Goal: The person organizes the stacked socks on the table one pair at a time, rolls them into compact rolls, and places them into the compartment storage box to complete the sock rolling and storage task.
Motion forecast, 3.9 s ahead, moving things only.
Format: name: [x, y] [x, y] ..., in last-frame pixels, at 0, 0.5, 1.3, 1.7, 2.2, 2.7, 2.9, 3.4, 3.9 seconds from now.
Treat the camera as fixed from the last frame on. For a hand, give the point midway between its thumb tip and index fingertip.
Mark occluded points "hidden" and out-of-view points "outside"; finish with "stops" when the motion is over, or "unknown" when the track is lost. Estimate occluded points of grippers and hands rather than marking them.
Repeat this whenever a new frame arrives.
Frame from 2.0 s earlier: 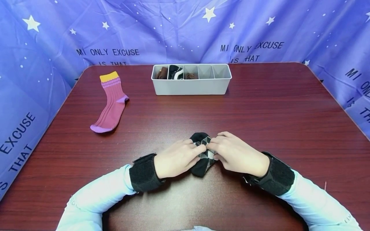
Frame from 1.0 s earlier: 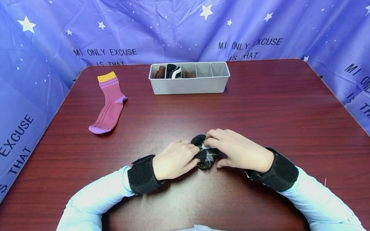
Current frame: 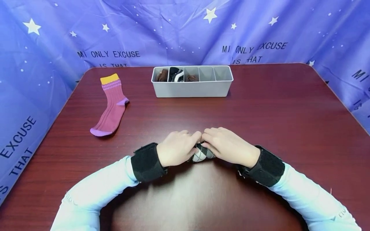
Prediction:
black and gray argyle socks: [202, 152] [207, 151] [203, 149] [203, 144] [196, 105] [201, 73] [201, 68] [208, 71] [203, 77]
left hand: [202, 148] [204, 148] [211, 142] [216, 137] [204, 98] [207, 68] [203, 67] [156, 76] [154, 79]
right hand: [210, 147] [212, 154] [212, 145] [214, 136] [207, 99] [207, 72] [209, 66] [217, 68] [211, 77]

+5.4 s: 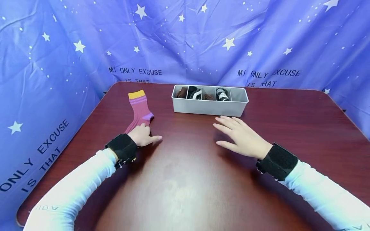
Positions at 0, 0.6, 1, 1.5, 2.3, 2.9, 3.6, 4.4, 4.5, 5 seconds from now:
pink socks with yellow cuffs: [140, 120] [178, 171] [173, 166] [210, 149] [208, 152] [207, 152] [207, 150] stops
left hand: [158, 138] [179, 190] [178, 180] [211, 155] [215, 205] [211, 197] [210, 186] [212, 182] [211, 179] [212, 179]
right hand: [222, 134] [217, 152] [222, 173] [230, 209] [233, 205] [233, 207] [226, 190] [222, 187] [222, 186] [221, 178]

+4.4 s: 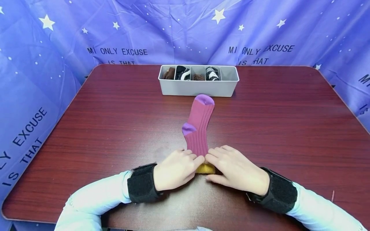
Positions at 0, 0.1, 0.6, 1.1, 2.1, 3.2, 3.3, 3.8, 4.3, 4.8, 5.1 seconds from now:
pink socks with yellow cuffs: [197, 135] [197, 134] [197, 133] [198, 131] [198, 133] [198, 136] [198, 136] [200, 141] [201, 140] [199, 150] [199, 149]
left hand: [202, 167] [201, 164] [202, 163] [198, 157] [196, 155] [197, 154] [198, 153] [201, 154] [199, 152] [200, 157] [202, 157]
right hand: [213, 171] [212, 170] [212, 163] [215, 156] [212, 159] [208, 153] [209, 156] [211, 160] [209, 153] [210, 164] [209, 162]

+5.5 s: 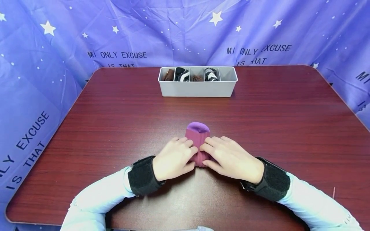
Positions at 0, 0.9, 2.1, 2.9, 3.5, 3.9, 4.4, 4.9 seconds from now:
pink socks with yellow cuffs: [199, 147] [198, 150] [200, 150] [201, 161] [205, 174] [209, 141] [241, 62] [231, 72]
left hand: [199, 159] [204, 163] [205, 153] [201, 160] [207, 169] [185, 91] [161, 72] [165, 79]
right hand: [208, 160] [209, 155] [209, 152] [204, 163] [205, 172] [214, 138] [247, 58] [240, 65]

